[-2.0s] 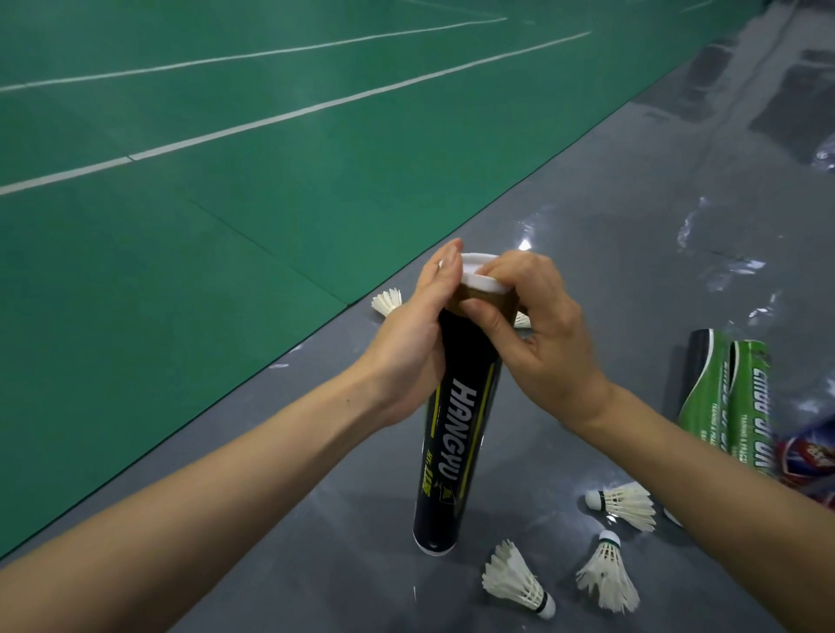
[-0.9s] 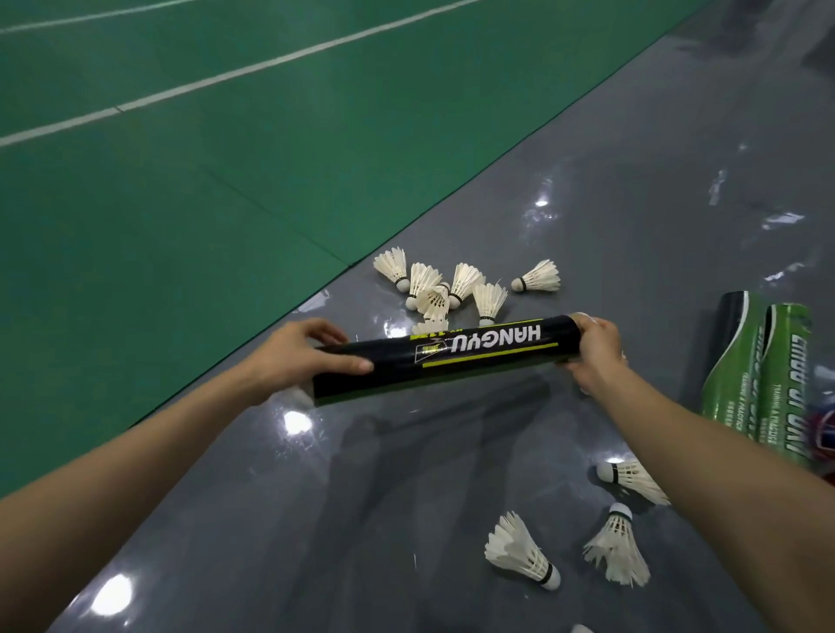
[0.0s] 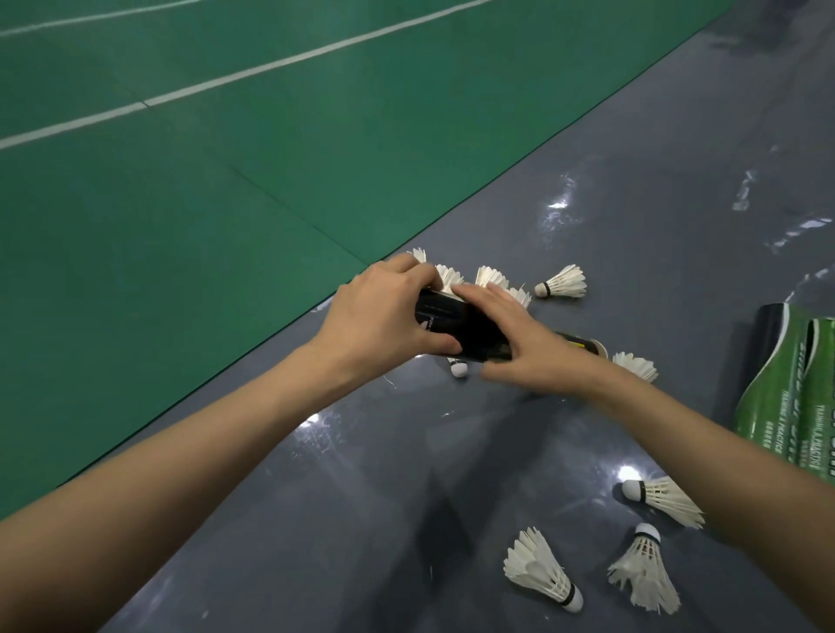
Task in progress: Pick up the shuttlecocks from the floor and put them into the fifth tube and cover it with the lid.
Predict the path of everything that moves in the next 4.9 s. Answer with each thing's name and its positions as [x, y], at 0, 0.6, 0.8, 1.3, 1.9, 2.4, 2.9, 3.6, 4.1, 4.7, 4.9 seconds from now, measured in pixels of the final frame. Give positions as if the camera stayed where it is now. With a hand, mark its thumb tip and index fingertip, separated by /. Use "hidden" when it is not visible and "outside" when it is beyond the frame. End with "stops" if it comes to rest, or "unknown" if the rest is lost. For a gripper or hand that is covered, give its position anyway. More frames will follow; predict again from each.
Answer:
black HANGYU shuttlecock tube: [483, 333] [481, 338] [489, 330] [494, 328] [491, 331] [487, 315] [498, 318] [501, 319] [538, 338] [729, 323] [733, 360]
left hand: [465, 338]/[442, 287] [451, 228]/[456, 252] [458, 285]/[461, 234] [452, 285]/[465, 249] [469, 312]/[457, 264] [459, 306]/[425, 259] [494, 340]/[490, 277] [484, 358]/[470, 280] [546, 421]/[559, 301] [737, 384]/[736, 351] [754, 426]/[752, 398]
right hand: [474, 363]/[452, 291] [451, 367]/[452, 291] [456, 360]/[462, 285] [460, 356]/[466, 281] [457, 358]/[459, 288] [475, 370]/[490, 275] [475, 355]/[487, 281] [498, 362]/[504, 282] [551, 309]/[530, 326] [733, 321]/[725, 328] [731, 364]/[731, 364]

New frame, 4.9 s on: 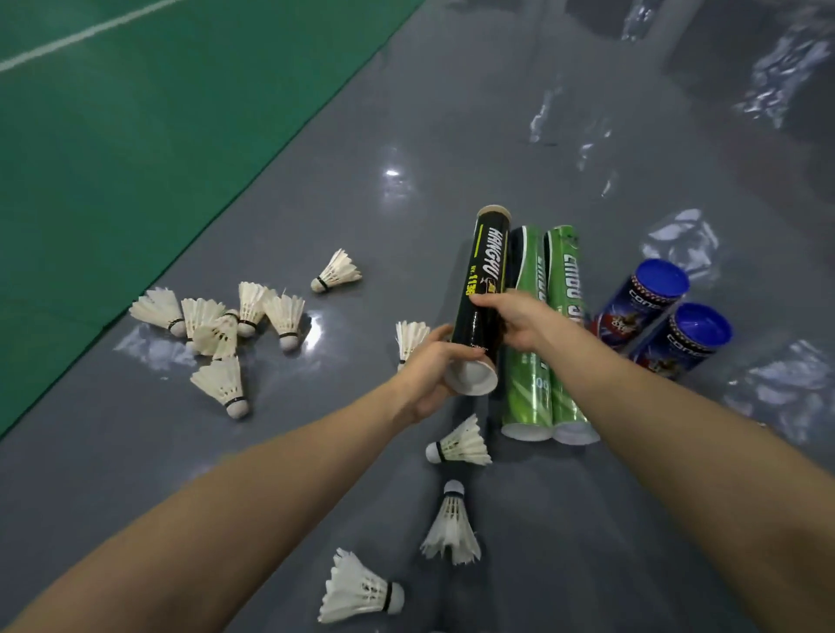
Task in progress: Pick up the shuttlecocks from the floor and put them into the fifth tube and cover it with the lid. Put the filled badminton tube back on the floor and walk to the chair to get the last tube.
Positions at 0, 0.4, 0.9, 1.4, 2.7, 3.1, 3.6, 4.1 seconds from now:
black HANGYU shuttlecock tube: [483, 294] [484, 308] [480, 312] [480, 289] stops
left hand: [482, 358]/[478, 332] [488, 392]/[466, 350] [468, 363]/[454, 352] [465, 189]/[468, 212] unknown
right hand: [465, 303]/[474, 301] [473, 330]/[495, 321] [474, 351]/[493, 334] [723, 235]/[729, 221] unknown

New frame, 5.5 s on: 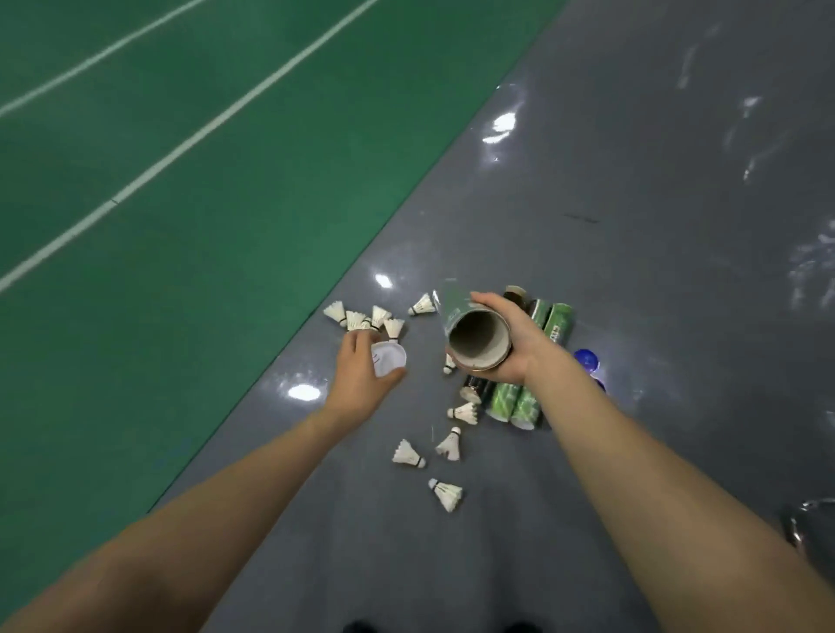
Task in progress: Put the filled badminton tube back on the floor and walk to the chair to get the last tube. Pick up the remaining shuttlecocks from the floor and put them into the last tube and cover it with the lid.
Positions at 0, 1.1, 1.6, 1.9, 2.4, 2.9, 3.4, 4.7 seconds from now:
green shuttlecock tube with barcode: [470, 324] [322, 324] [299, 346] [288, 361] [318, 364] [315, 375] [315, 375] [368, 369]
white round lid: [388, 358] [339, 369] stops
white shuttlecock: hidden [351, 362] [364, 361] [363, 343] [363, 335] hidden hidden hidden
left hand: [404, 369]/[380, 336] [329, 351]/[313, 332] [314, 356]/[309, 330] [312, 368]/[302, 343] [337, 372]/[330, 348] [341, 367]/[329, 349] [344, 369]/[331, 352] [393, 373]/[384, 348]
right hand: [463, 296]/[458, 317] [327, 330]/[335, 333] [359, 355]/[359, 342] [363, 338]/[367, 344] [358, 326]/[346, 341] [393, 340]/[400, 317] [393, 327]/[395, 327] [446, 336]/[449, 338]

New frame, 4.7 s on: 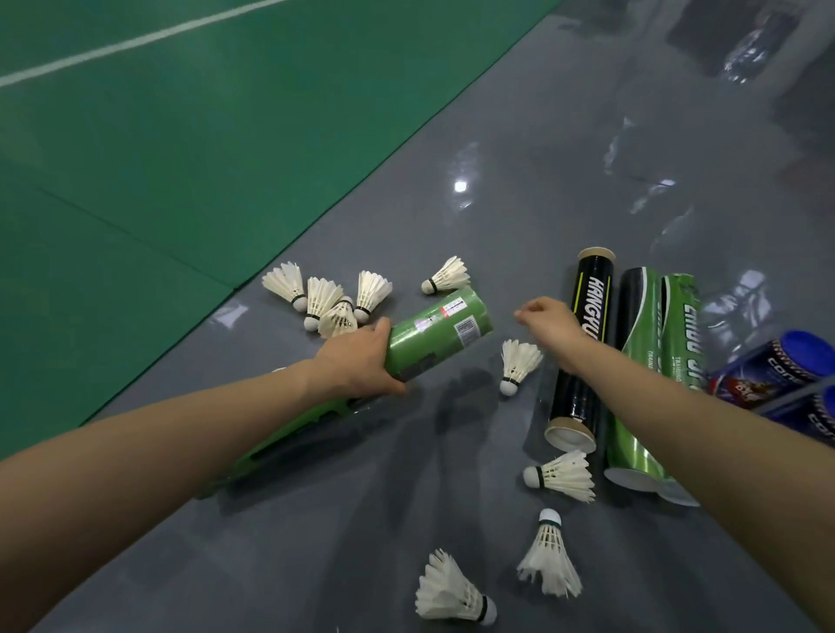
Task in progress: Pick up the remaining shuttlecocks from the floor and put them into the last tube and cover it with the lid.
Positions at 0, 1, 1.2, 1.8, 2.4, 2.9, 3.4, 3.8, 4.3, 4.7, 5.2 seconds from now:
green shuttlecock tube with barcode: [350, 381] [290, 374] [299, 358] [324, 345] [277, 369] [278, 357] [202, 402] [217, 397] [257, 357] [209, 374] [193, 406]
white shuttlecock: [517, 365] [415, 281] hidden hidden hidden hidden hidden hidden hidden hidden hidden
white shuttlecock: [447, 277] [447, 277] [447, 277] [448, 274] [407, 275] hidden hidden hidden hidden hidden hidden
white shuttlecock: [370, 295] [370, 295] [370, 295] [370, 295] [370, 295] [370, 295] [358, 293] [387, 286] [385, 251] hidden hidden
left hand: [409, 387]/[387, 335] [348, 379]/[321, 314] [353, 367]/[327, 316] [367, 349]/[343, 305] [330, 365]/[305, 314] [337, 363]/[309, 312] [275, 378]/[238, 347] [283, 381]/[252, 343] [326, 355]/[297, 300] [285, 360]/[248, 309] [256, 395]/[219, 357]
right hand: [513, 312]/[515, 317] [411, 250]/[390, 284] [412, 237]/[377, 296] [439, 286]/[474, 256] [419, 288]/[414, 258] [372, 235]/[353, 290] [360, 301]/[369, 264] [397, 272]/[404, 266] [383, 203]/[373, 260] [330, 228]/[311, 270] [350, 323]/[335, 302]

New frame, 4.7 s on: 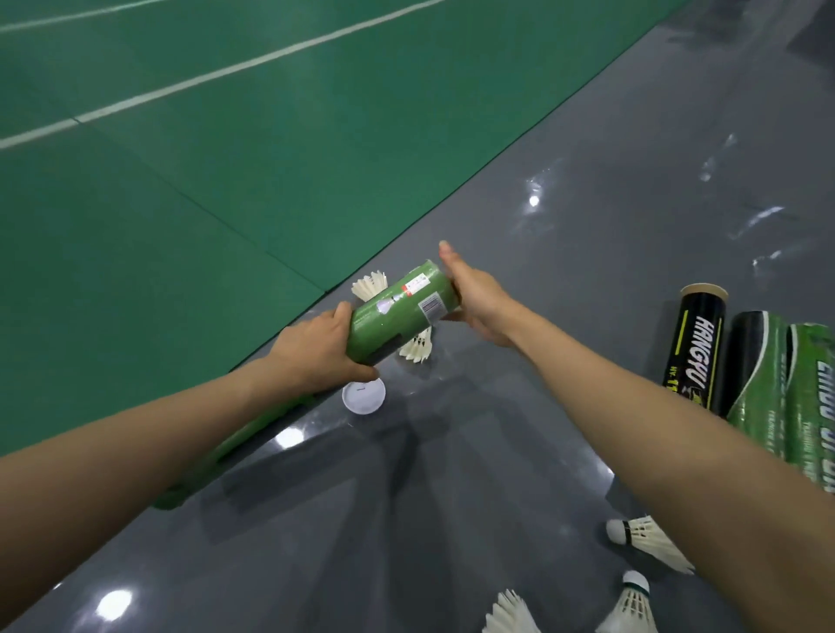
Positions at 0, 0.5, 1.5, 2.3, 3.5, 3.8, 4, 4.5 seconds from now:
green shuttlecock tube with barcode: [313, 375] [292, 401] [284, 390] [274, 396] [279, 398] [244, 399] [240, 398] [269, 407]
white shuttlecock: [417, 345] [417, 336] [410, 300] hidden hidden hidden hidden hidden
white shuttlecock: [370, 287] [370, 287] [370, 287] [370, 287] [370, 287] [382, 292] [376, 293] [429, 294]
left hand: [382, 370]/[351, 316] [348, 399]/[317, 357] [349, 388]/[326, 336] [329, 392]/[299, 355] [348, 397]/[321, 346] [304, 388]/[266, 358] [297, 391]/[262, 358] [321, 409]/[295, 364]
right hand: [440, 247]/[414, 285] [437, 338]/[423, 315] [428, 279]/[405, 305] [396, 328]/[409, 286] [373, 265]/[363, 318] [371, 295]/[372, 278] [373, 309]/[372, 258] [430, 296]/[428, 294]

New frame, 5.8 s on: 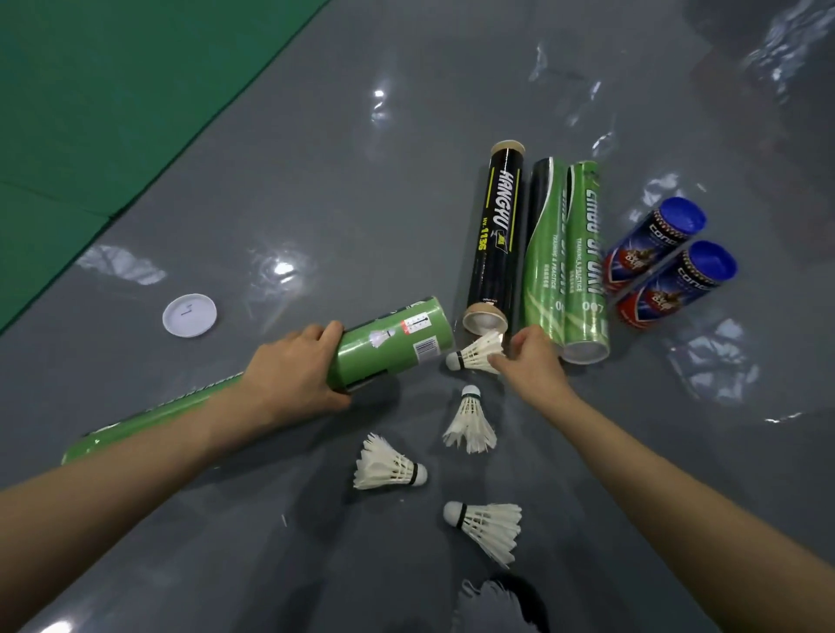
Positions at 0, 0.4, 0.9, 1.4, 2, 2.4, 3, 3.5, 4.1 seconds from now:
green shuttlecock tube with barcode: [267, 389] [236, 388] [247, 366] [257, 372] [247, 384] [242, 377] [235, 403] [175, 413] [204, 385]
white shuttlecock: [478, 355] [454, 318] [419, 300] hidden hidden hidden hidden hidden hidden
white shuttlecock: [470, 420] [470, 420] [470, 420] [470, 420] [474, 365] [420, 315] hidden hidden hidden
white shuttlecock: [388, 466] [388, 466] [388, 466] [388, 466] [388, 466] [388, 466] [388, 466] [386, 470] [404, 291]
left hand: [356, 392]/[340, 337] [327, 390]/[306, 335] [325, 387]/[312, 320] [340, 383]/[335, 320] [332, 399]/[325, 338] [314, 402]/[310, 334] [314, 430]/[312, 366] [274, 415]/[261, 356] [282, 389]/[261, 326]
right hand: [490, 357]/[510, 345] [460, 328]/[466, 323] [431, 269]/[387, 301] [431, 285]/[408, 305] [482, 362]/[473, 353] [411, 331]/[409, 303] [412, 329]/[365, 367] [378, 498]/[351, 470] [415, 296]/[398, 303]

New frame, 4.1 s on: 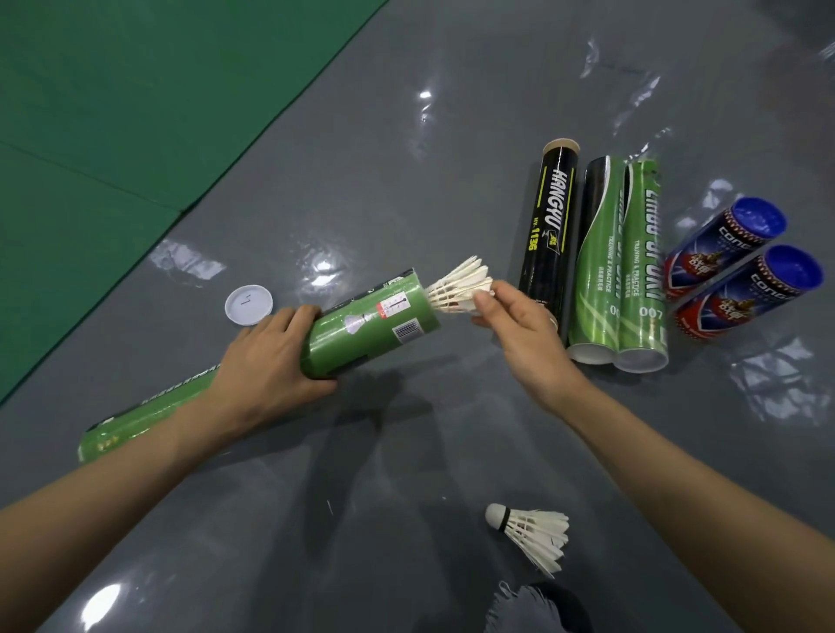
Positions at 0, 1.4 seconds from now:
green shuttlecock tube with barcode: [267, 371] [336, 402]
left hand: [337, 379]/[320, 317] [409, 434]/[415, 372]
right hand: [473, 293]/[456, 300] [511, 512]/[546, 478]

